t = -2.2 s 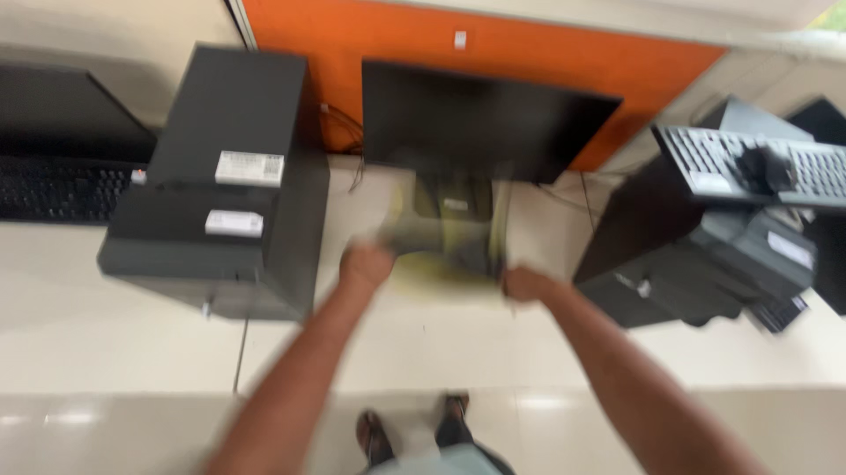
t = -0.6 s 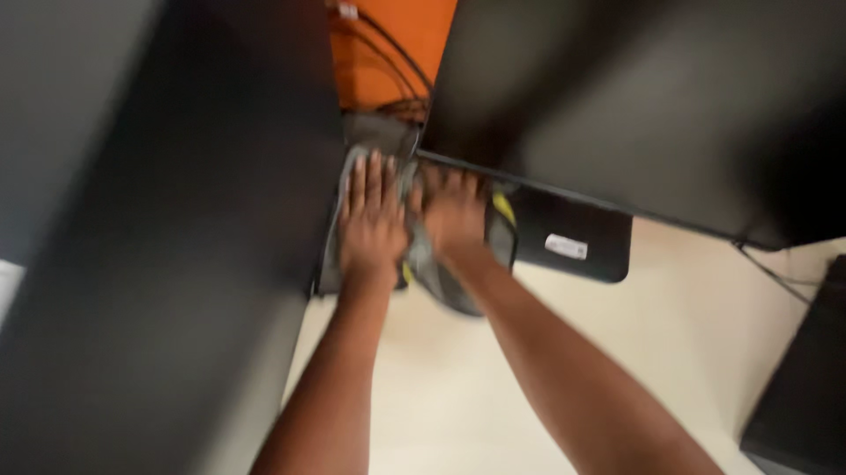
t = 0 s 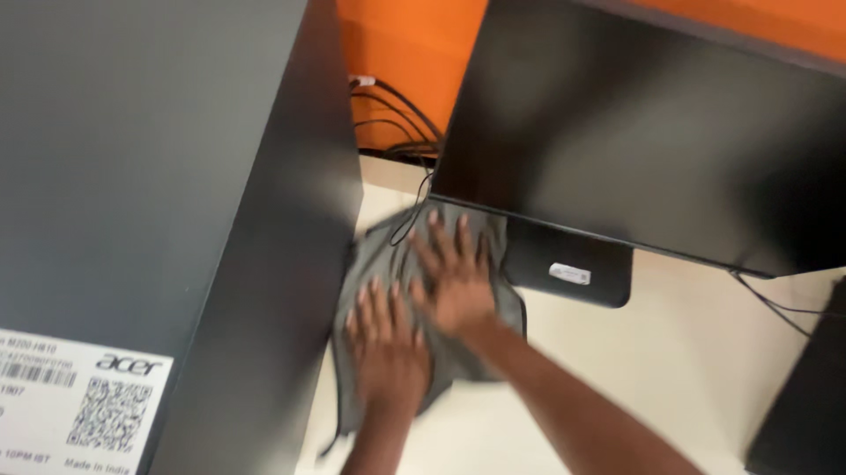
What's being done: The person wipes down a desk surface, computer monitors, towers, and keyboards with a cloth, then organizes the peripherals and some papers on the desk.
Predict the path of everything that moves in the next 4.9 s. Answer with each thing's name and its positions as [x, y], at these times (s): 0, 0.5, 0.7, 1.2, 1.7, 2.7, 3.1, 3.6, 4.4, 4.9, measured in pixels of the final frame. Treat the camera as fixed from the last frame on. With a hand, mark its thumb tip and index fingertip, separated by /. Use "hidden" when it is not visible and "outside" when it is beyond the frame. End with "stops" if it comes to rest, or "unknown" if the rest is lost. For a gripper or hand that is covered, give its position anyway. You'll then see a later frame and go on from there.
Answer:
grey and yellow cloth: [420, 310] [441, 356] [441, 424] outside outside [726, 421] [625, 444] [644, 333] [783, 343] [739, 354]
left hand: [418, 333]/[392, 285] [426, 387]/[411, 338] [407, 467]/[399, 422] outside/[508, 459] outside/[566, 455] outside/[554, 432] [556, 473]/[544, 413] [592, 464]/[579, 396] [738, 341]/[731, 302] [720, 341]/[728, 302]
right hand: [407, 283]/[410, 227] [422, 338]/[408, 292] [411, 419]/[409, 369] outside/[562, 444] outside/[560, 446] [723, 389]/[759, 363] [631, 452]/[632, 394] [641, 299]/[650, 288] [746, 302]/[811, 286] [708, 312]/[734, 286]

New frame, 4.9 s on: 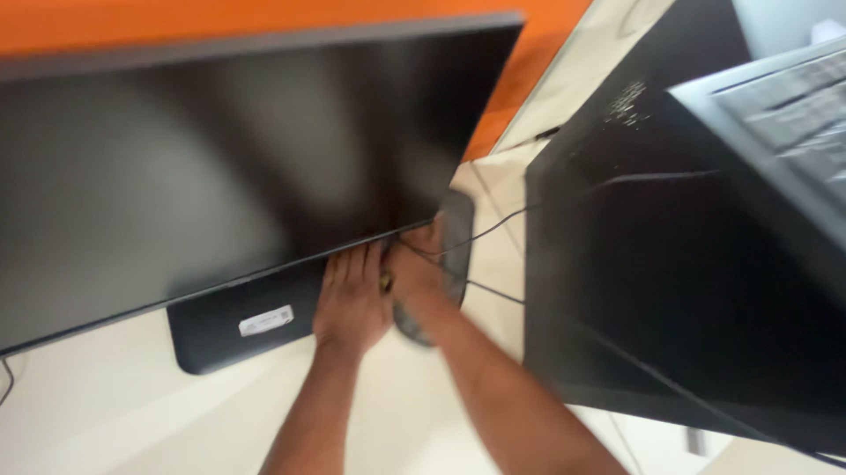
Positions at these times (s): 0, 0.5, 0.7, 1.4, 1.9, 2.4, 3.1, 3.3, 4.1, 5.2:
grey and yellow cloth: [434, 270] outside outside outside outside outside outside outside outside outside
left hand: [384, 286]/[372, 239] outside outside outside outside outside outside unknown
right hand: [386, 247]/[394, 206] outside outside outside outside outside outside outside unknown

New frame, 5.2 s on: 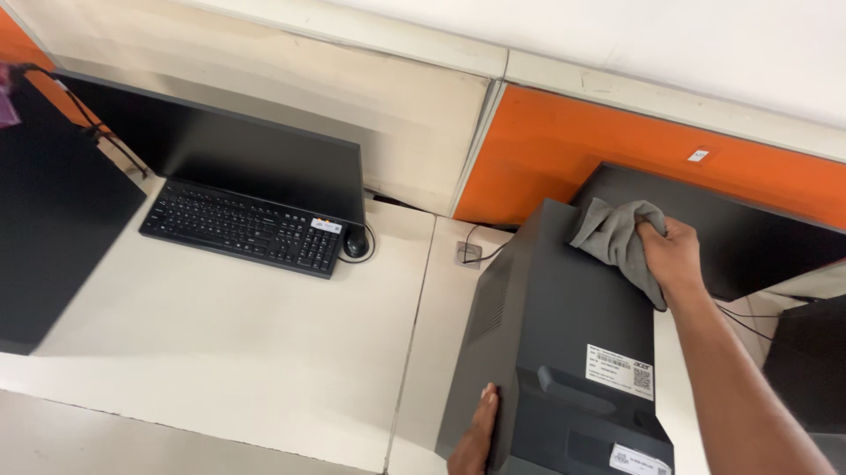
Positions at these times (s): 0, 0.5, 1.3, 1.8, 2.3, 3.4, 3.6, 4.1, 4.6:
grey and yellow cloth: [621, 240] [526, 277] [462, 280] [469, 258] [439, 270] [459, 274] [442, 342] [459, 298] [504, 304]
black Acer computer tower: [562, 356] [579, 353] stops
left hand: [491, 431]/[493, 393] [496, 332]/[463, 279] [445, 284]/[454, 263] [452, 271]/[453, 250] [453, 267]/[451, 248] [447, 277]/[446, 257] [449, 282]/[449, 264] [460, 293]/[462, 275] [462, 324]/[467, 302]
right hand: [640, 221]/[634, 229] [545, 252]/[547, 243] [467, 285]/[474, 263] [451, 268]/[459, 250] [439, 272]/[445, 256] [438, 286]/[453, 266] [416, 357]/[436, 335] [442, 309]/[465, 293] outside

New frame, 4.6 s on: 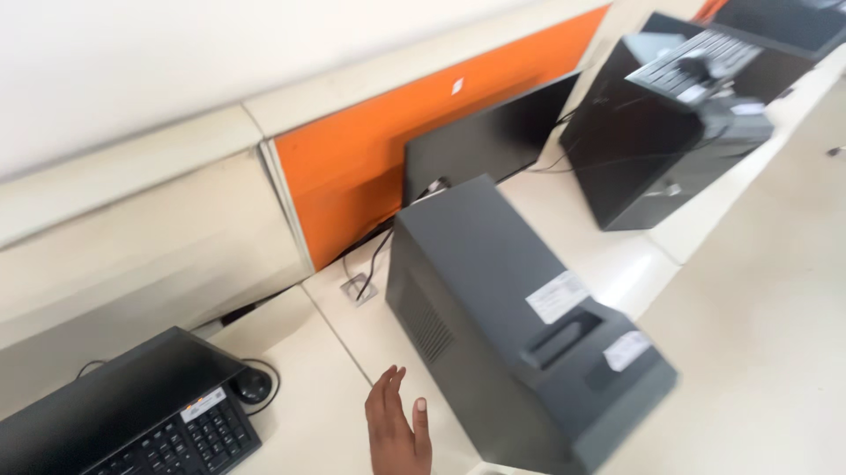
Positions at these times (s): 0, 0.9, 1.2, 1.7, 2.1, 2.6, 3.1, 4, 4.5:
grey and yellow cloth: [419, 324] [514, 250] [461, 279] [414, 328] [466, 357] [488, 383] [391, 334] [526, 342] [527, 383]
black Acer computer tower: [516, 330] [482, 328] [430, 367] [364, 430] outside stops
left hand: [417, 396]/[398, 369] [438, 335]/[407, 313] [371, 407]/[344, 378] outside/[275, 462] [467, 431]/[333, 399] [464, 393]/[430, 386] [427, 380]/[390, 383] [473, 360]/[445, 355] [530, 361]/[502, 348]
right hand: [620, 456]/[619, 434] [532, 290]/[502, 287] [492, 333]/[458, 313] [442, 394]/[409, 357] [485, 330]/[463, 338] [474, 414]/[459, 409] [369, 334]/[372, 323] [528, 357]/[504, 335] [547, 416]/[530, 393]

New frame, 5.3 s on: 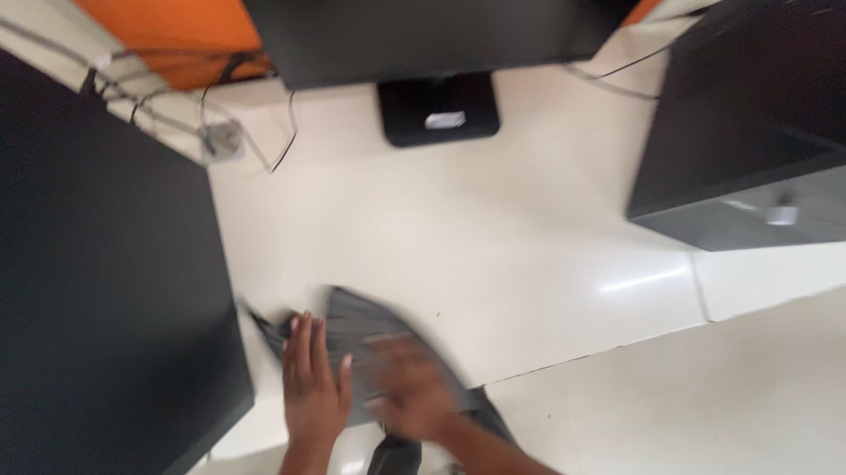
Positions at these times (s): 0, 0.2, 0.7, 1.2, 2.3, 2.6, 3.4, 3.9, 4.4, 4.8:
grey and yellow cloth: [370, 363] [531, 306] [375, 361] [678, 24] outside [716, 4] outside [436, 125] [376, 172] [409, 138]
black monitor with stand: [436, 42] [436, 42] [436, 42] [436, 42] [412, 3] [392, 99] [561, 235] stops
left hand: [347, 355]/[317, 320] [340, 380]/[311, 344] [379, 366]/[358, 320] [239, 16]/outside outside outside/[124, 58] outside [296, 107]/[317, 97] [328, 128]/[333, 95] [356, 134]/[358, 98]
right hand: [382, 409]/[375, 379] [550, 318]/[554, 276] [393, 393]/[381, 368] [788, 1]/outside outside outside outside [427, 128]/[397, 121] [391, 191]/[359, 158] [418, 178]/[398, 135]

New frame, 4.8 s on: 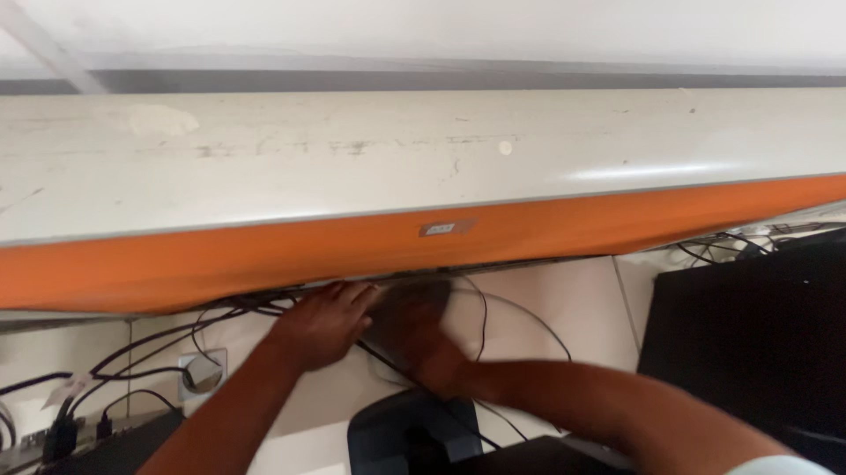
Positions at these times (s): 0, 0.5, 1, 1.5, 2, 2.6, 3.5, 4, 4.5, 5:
grey and yellow cloth: [410, 323] [446, 341] [535, 293] [414, 408] [517, 266] [407, 362] [352, 338] [363, 297] [483, 320] [559, 254]
left hand: [367, 329]/[372, 291] [372, 348]/[371, 301] [339, 343]/[346, 327] [364, 403]/[399, 313] [421, 391]/[450, 318] [383, 353]/[417, 299] [343, 364]/[352, 357] [332, 353]/[346, 339] [342, 351]/[347, 329] [332, 329]/[311, 315]
right hand: [414, 361]/[400, 321] [455, 360]/[428, 340] [532, 281]/[540, 268] [399, 411]/[382, 387] [494, 287]/[492, 258] [407, 371]/[383, 370] [334, 337]/[309, 321] [352, 325]/[331, 301] [471, 327]/[464, 312] [605, 257]/[590, 240]

